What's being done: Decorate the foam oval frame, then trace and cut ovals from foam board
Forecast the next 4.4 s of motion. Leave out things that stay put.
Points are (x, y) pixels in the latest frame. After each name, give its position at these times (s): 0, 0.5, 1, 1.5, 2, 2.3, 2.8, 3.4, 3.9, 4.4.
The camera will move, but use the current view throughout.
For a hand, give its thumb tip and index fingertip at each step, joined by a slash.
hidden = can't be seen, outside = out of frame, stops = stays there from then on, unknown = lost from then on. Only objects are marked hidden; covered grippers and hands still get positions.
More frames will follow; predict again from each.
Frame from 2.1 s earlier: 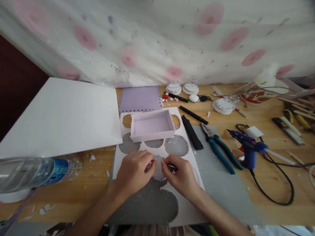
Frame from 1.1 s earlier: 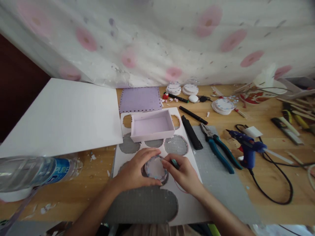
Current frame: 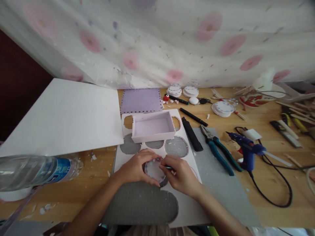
teal tweezers: (168, 168) (196, 156) (193, 152) (191, 152) (177, 144) (176, 143) (185, 148) (175, 152) (178, 150) (175, 152)
lilac foam box: (153, 127) (153, 127) (153, 126) (155, 132) (156, 132) (156, 132) (152, 126) stops
left hand: (160, 188)/(163, 159) (157, 191)/(162, 159) (143, 142)/(144, 138) (141, 149)/(144, 145) (140, 148)/(144, 145) (140, 148)/(144, 145) (141, 141)/(141, 131) (151, 152)/(154, 150) stops
right hand: (163, 167)/(164, 173) (187, 146)/(182, 154) (204, 138)/(191, 149) (177, 149)/(180, 146) (172, 142)/(170, 146) (171, 141)/(169, 144) (179, 146)/(186, 149) (169, 151)/(175, 154) (170, 149)/(176, 151) (168, 151)/(174, 152)

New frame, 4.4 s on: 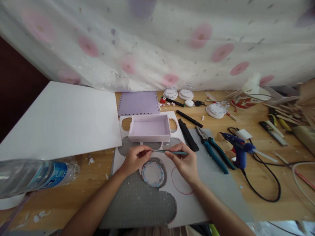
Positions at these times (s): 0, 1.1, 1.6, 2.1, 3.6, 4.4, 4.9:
teal tweezers: (172, 152) (143, 160) (140, 164) (140, 168) (143, 172) stops
blue hot glue gun: (239, 146) (239, 146) (239, 146) (254, 146) (181, 153) stops
left hand: (150, 152)/(153, 153) (143, 146)/(143, 152) (144, 152)/(139, 157) (145, 154)/(139, 158) (149, 159)/(142, 163) stops
right hand: (166, 151)/(172, 153) (187, 162)/(181, 157) unknown

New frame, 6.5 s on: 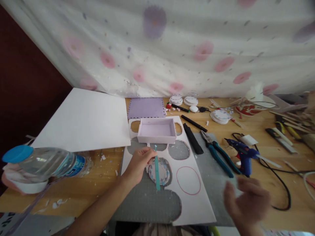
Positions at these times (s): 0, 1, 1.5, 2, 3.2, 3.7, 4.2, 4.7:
white foam oval with blue decorations: (159, 172) (159, 172) (157, 157) (157, 162) stops
teal tweezers: (157, 170) (194, 161) (188, 160) (185, 161) (182, 164) (182, 164) (182, 164) (186, 160)
left hand: (156, 153)/(149, 161) (163, 178)/(166, 165) (164, 168)/(163, 146) (163, 169)/(161, 153) (164, 168)/(161, 154) (164, 168)/(161, 155) (164, 169)/(162, 155) (163, 173)/(164, 151)
right hand: (225, 180)/(237, 187) (186, 154)/(190, 156) (182, 155)/(185, 157) (178, 157)/(182, 159) (176, 159)/(179, 162) (176, 160)/(179, 162) (176, 160)/(180, 163) (180, 156)/(184, 159)

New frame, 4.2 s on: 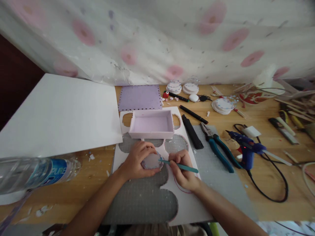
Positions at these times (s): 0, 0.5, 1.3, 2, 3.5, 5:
teal tweezers: (181, 166) (185, 161) (182, 158) (172, 159) (196, 153) (161, 165)
left hand: (159, 170)/(157, 154) (158, 174)/(159, 150) (159, 175)/(155, 153) (160, 179)/(155, 156) (151, 158)/(152, 160) (152, 158)/(155, 158)
right hand: (174, 161)/(178, 165) (179, 157)/(183, 160) (176, 155)/(177, 155) (163, 158)/(163, 160) (188, 149)/(180, 154) (164, 162)/(160, 167)

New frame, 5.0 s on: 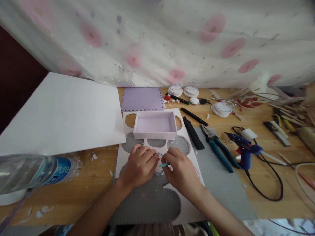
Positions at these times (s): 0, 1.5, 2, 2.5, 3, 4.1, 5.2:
white foam oval with blue decorations: (159, 163) (160, 159) (162, 161) (162, 161) (162, 161) (162, 161) (168, 156)
teal tweezers: (165, 165) (177, 155) (209, 145) (185, 136) (185, 142) (191, 143) (229, 151)
lilac foam box: (155, 125) (155, 125) (154, 127) (159, 131) (160, 132) (159, 129) (158, 125)
left hand: (157, 157)/(159, 157) (153, 156)/(156, 143) (143, 141)/(146, 139) (144, 146)/(148, 150) (145, 145)/(149, 149) (143, 144)/(150, 144) (167, 157)/(168, 148)
right hand: (168, 162)/(165, 166) (171, 152)/(169, 157) (210, 132)/(197, 141) (179, 138)/(179, 135) (182, 140)/(177, 144) (184, 140)/(187, 144) (221, 150)/(234, 155)

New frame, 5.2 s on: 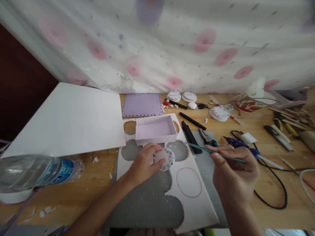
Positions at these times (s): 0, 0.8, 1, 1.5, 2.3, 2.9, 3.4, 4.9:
white foam oval with blue decorations: (164, 159) (154, 170) (153, 170) (153, 170) (153, 170) (153, 170) (153, 170) (153, 161)
teal tweezers: (218, 153) (185, 149) (181, 151) (173, 154) (171, 154) (173, 153) (173, 154) (188, 154)
left hand: (164, 159)/(165, 151) (159, 183)/(165, 163) (152, 157)/(155, 156) (153, 154)/(155, 154) (153, 155)/(154, 158) (154, 156)/(155, 158) (153, 156)/(155, 158) (147, 163)/(166, 159)
right hand: (211, 153)/(223, 157) (180, 149)/(186, 150) (177, 150)/(183, 152) (170, 153)/(174, 154) (168, 154)/(173, 154) (171, 152)/(176, 153) (170, 154)/(176, 154) (182, 153)/(187, 156)

